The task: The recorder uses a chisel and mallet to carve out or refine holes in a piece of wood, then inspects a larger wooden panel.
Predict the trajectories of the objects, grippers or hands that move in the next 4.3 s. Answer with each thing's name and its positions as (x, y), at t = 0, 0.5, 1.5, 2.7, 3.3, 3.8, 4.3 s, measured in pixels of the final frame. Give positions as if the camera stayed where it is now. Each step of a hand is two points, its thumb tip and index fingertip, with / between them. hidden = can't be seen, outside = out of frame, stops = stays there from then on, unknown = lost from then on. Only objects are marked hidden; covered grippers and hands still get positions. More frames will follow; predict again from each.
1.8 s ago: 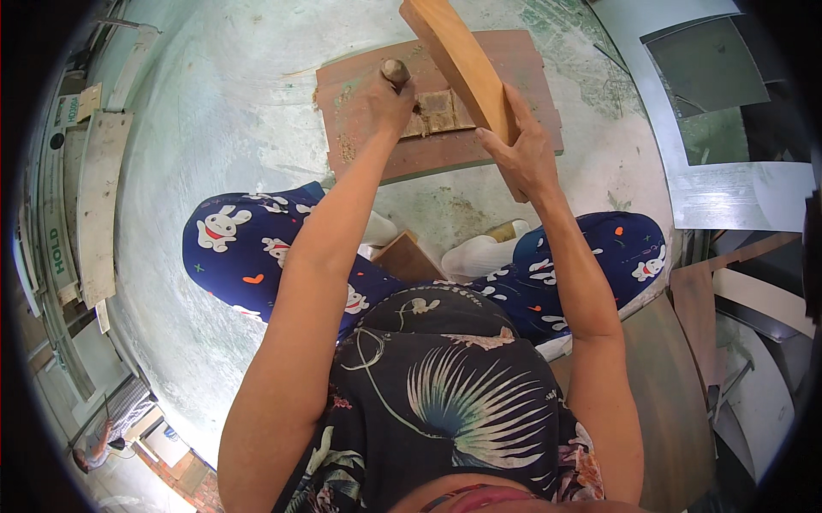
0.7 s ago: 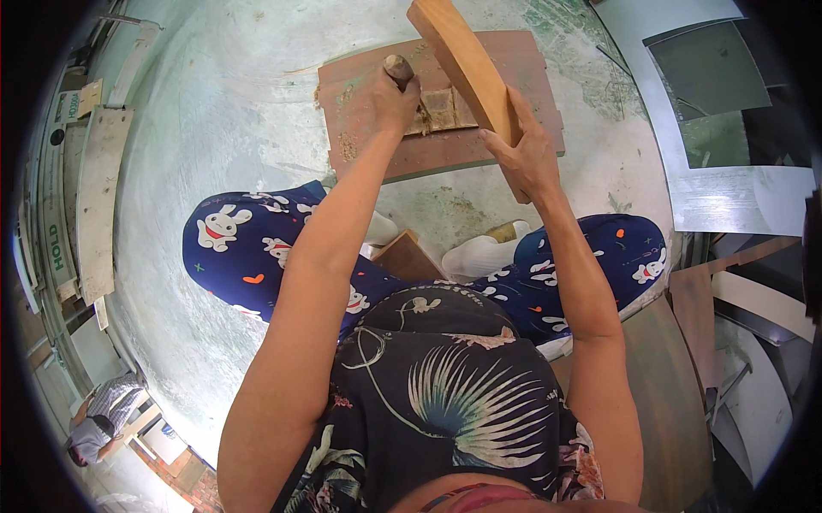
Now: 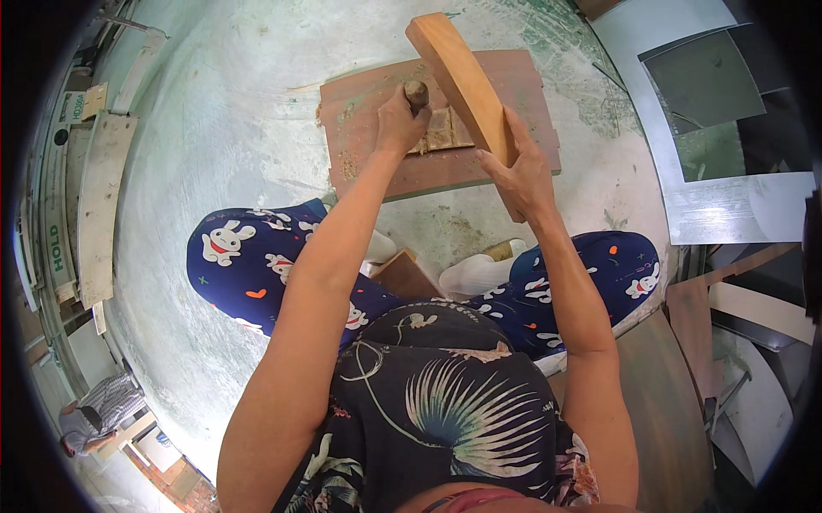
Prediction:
wooden-handled chisel: (416, 96) (427, 96) (450, 101) (488, 132) (485, 125) (479, 129) (377, 106)
long wooden bar mallet: (473, 100) (484, 89) (498, 91) (571, 80) (513, 144) (528, 128) (506, 109)
left hand: (428, 106)/(415, 96) (437, 112)/(424, 94) (457, 114)/(450, 95) (486, 138)/(487, 124) (483, 134)/(484, 121) (473, 132)/(475, 119) (396, 104)/(383, 101)
right hand: (484, 154)/(507, 107) (487, 152)/(516, 105) (489, 153)/(528, 109) (545, 142)/(586, 106) (513, 187)/(550, 153) (509, 175)/(544, 144) (489, 164)/(522, 129)

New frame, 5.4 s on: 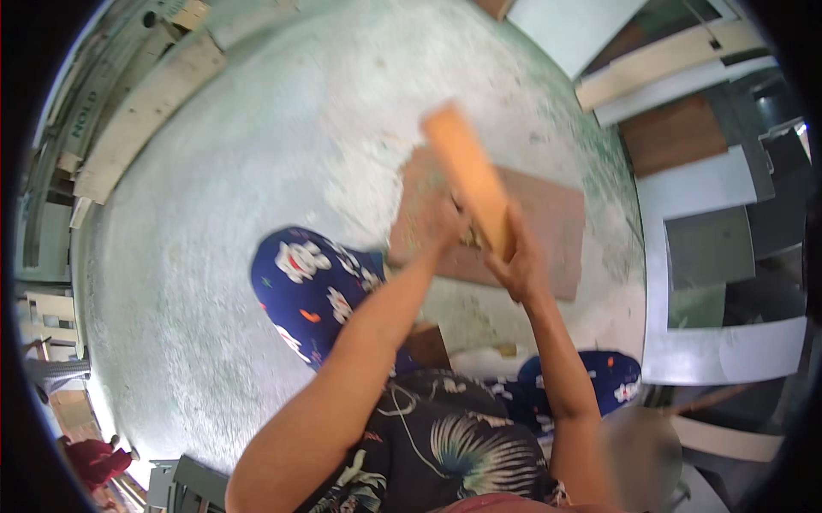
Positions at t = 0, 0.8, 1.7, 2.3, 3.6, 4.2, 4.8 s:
wooden-handled chisel: (457, 205) (458, 197) (673, 337) (673, 363) (666, 363) (660, 379) (633, 434)
long wooden bar mallet: (475, 180) (578, 268) (701, 441) (691, 470) (575, 382) (546, 376) (550, 370)
left hand: (474, 205)/(462, 202) (476, 207)/(464, 199) (666, 334)/(674, 330) (659, 359)/(665, 355) (651, 357)/(659, 356) (644, 371)/(652, 371) (625, 434)/(639, 437)
right hand: (492, 247)/(518, 198) (558, 317)/(597, 289) (695, 450)/(700, 423) (665, 485)/(668, 457) (566, 374)/(576, 385) (531, 372)/(545, 389) (622, 411)/(623, 413)

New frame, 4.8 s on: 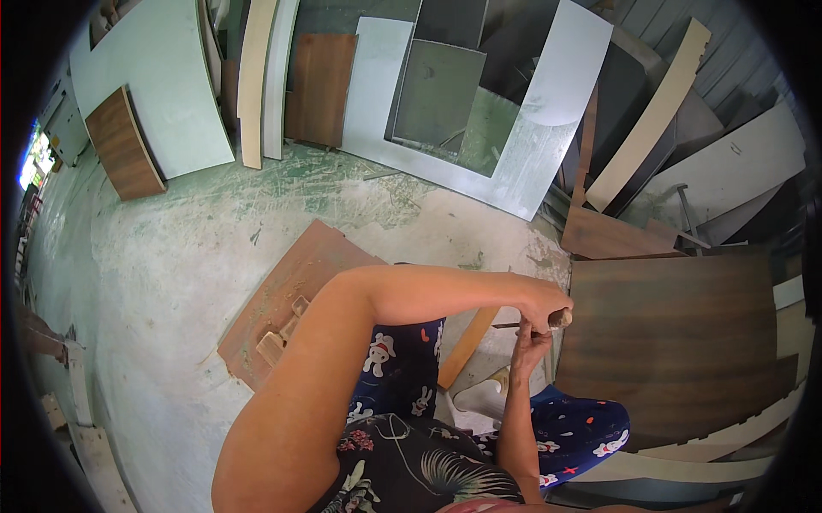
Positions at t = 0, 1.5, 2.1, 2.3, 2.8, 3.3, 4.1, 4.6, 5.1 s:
wooden-handled chisel: (550, 319) (507, 321) (542, 340) (551, 353) (610, 369) (611, 383) (592, 379) (570, 363) (562, 353)
long wooden bar mallet: (467, 344) (467, 344) (467, 344) (467, 344) (467, 344) (467, 344) (467, 344) (467, 344) (470, 326)
notched wooden block: (291, 338) (291, 338) (296, 330) (294, 329) (307, 321) (449, 197) (486, 314) (446, 287) (439, 288)
left hand: (541, 330)/(561, 313) (304, 313)/(287, 301) (319, 315)/(287, 300) (313, 321)/(287, 299) (326, 332)/(303, 299) (455, 213)/(458, 165) (490, 347)/(505, 310) (467, 305)/(454, 266) (475, 318)/(461, 288)
right hand: (527, 314)/(532, 311) (491, 318)/(497, 316) (524, 332)/(531, 330) (536, 342)/(542, 341) (602, 354)/(606, 347) (609, 367)/(611, 362) (590, 366)/(590, 364) (566, 351)/(567, 350) (555, 343)/(557, 341)

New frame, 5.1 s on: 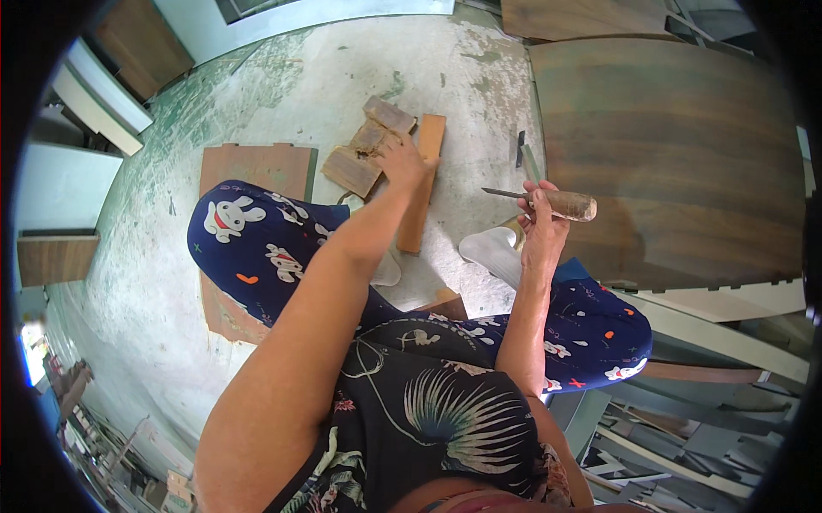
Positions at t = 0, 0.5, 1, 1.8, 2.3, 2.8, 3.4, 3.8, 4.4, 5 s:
wooden-handled chisel: (552, 203) (547, 200) (532, 194) (456, 152) (384, 122) (393, 120) (425, 117) (436, 115) (437, 114) (430, 124)
long wooden bar mallet: (421, 183) (459, 192) (444, 203) (444, 203) (459, 191) (460, 196) (474, 193) (490, 175) (470, 120) (497, 146)
notched wooden block: (369, 146) (369, 146) (390, 146) (416, 160) stops
left hand: (431, 163)/(397, 134) (450, 187)/(450, 159) (383, 178)/(362, 139) (458, 181)/(459, 153) (401, 132)/(387, 120) (409, 128)/(396, 121) (440, 128)/(430, 115) (447, 129)/(440, 112) (444, 130)/(443, 112) (439, 140)/(428, 121)
right hand: (538, 192)/(541, 183) (532, 191)/(536, 181) (516, 185)/(521, 175) (442, 176)/(447, 152) (426, 219)/(450, 188) (424, 216)/(445, 188) (447, 213)/(477, 189) (486, 179)/(484, 178) (467, 185)/(506, 134) (484, 199)/(514, 160)

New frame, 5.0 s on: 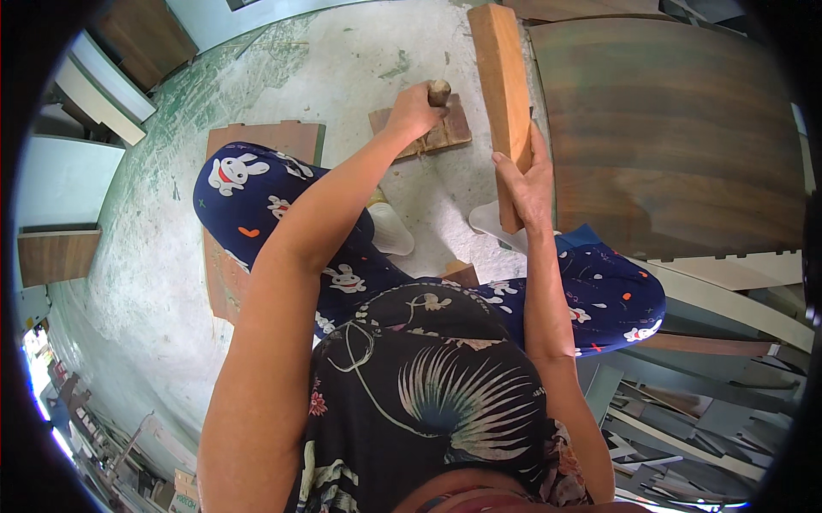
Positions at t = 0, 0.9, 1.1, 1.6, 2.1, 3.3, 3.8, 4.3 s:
wooden-handled chisel: (438, 95) (430, 97) (430, 102) (429, 103) (426, 108) (423, 92) (433, 101) (437, 94)
long wooden bar mallet: (507, 105) (474, 105) (484, 95) (461, 119) (461, 109) (488, 99) (477, 106) (481, 115)
left hand: (448, 109)/(436, 93) (436, 115)/(428, 100) (434, 119)/(426, 103) (439, 117)/(432, 99) (436, 121)/(432, 102) (428, 106)/(425, 85) (434, 114)/(431, 93) (442, 109)/(432, 88)
right hand: (497, 157)/(523, 122) (472, 160)/(504, 114) (472, 161)/(508, 111) (459, 167)/(489, 125) (464, 170)/(495, 122) (477, 161)/(513, 118) (470, 166)/(502, 125) (474, 165)/(504, 129)

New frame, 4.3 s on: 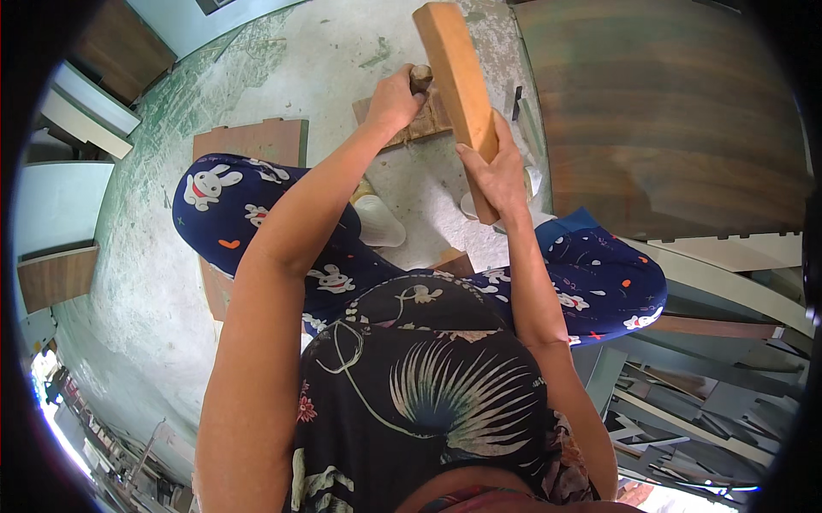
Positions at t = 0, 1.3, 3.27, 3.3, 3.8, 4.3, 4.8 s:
wooden-handled chisel: (419, 80) (424, 77) (394, 70) (396, 71) (430, 65) stops
long wooden bar mallet: (464, 99) (465, 87) (437, 94) (439, 94) (511, 79) (491, 76) (471, 88)
left hand: (425, 94)/(414, 74) (432, 89)/(421, 73) (423, 75)/(401, 70) (419, 75)/(399, 70) (442, 74)/(431, 63) (446, 75)/(436, 63) (448, 71)/(439, 54)
right hand: (460, 150)/(489, 112) (461, 146)/(496, 106) (445, 136)/(480, 89) (447, 137)/(481, 93) (490, 128)/(529, 86) (478, 134)/(518, 90) (465, 136)/(502, 99)

